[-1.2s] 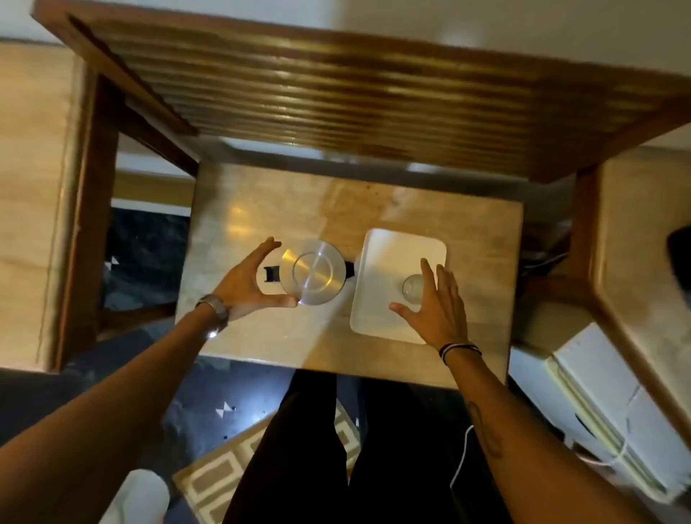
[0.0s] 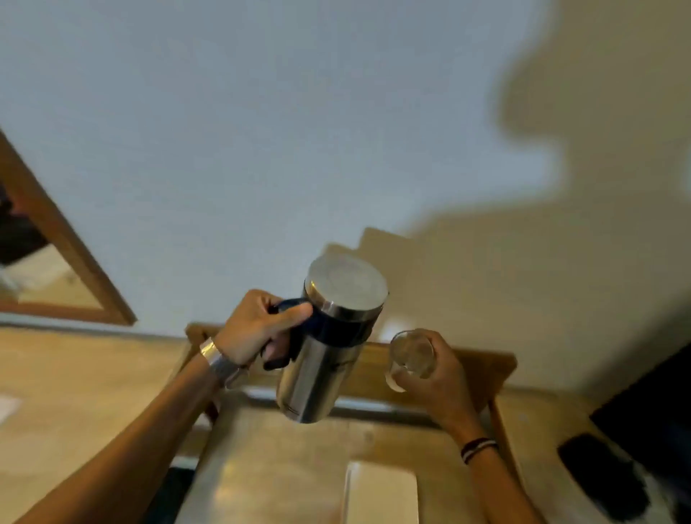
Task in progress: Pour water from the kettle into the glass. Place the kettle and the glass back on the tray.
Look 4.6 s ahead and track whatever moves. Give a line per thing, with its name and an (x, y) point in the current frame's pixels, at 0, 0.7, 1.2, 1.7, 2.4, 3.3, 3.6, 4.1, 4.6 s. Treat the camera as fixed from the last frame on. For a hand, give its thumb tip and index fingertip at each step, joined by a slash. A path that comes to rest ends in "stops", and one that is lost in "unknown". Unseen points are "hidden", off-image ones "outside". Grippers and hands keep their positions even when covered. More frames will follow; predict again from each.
steel kettle with blue band: (327, 340) (304, 43) outside outside outside outside (290, 45) (322, 39) (325, 111)
clear drinking glass: (409, 359) (497, 140) (470, 142) (475, 139) (477, 132) (469, 122) (467, 98) outside (503, 70)
left hand: (311, 313)/(276, 350) outside outside outside outside outside outside outside outside/(219, 29)
right hand: (391, 376)/(407, 342) (476, 115)/(491, 61) (442, 113)/(460, 59) (455, 104)/(470, 53) (452, 94)/(468, 45) (439, 99)/(458, 43) (448, 59)/(461, 25) outside (488, 50)/(503, 15)

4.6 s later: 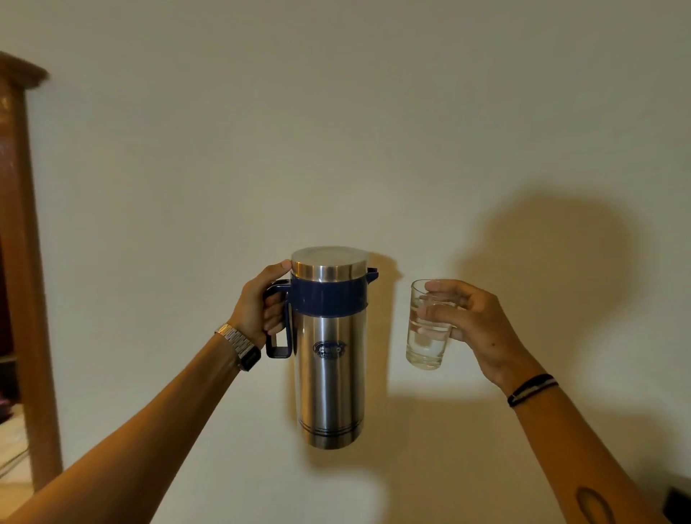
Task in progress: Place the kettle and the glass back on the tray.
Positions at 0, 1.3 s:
steel kettle with blue band: (328, 346) outside
clear drinking glass: (430, 324) outside
left hand: (287, 266)/(270, 303) outside
right hand: (420, 318)/(425, 293) outside

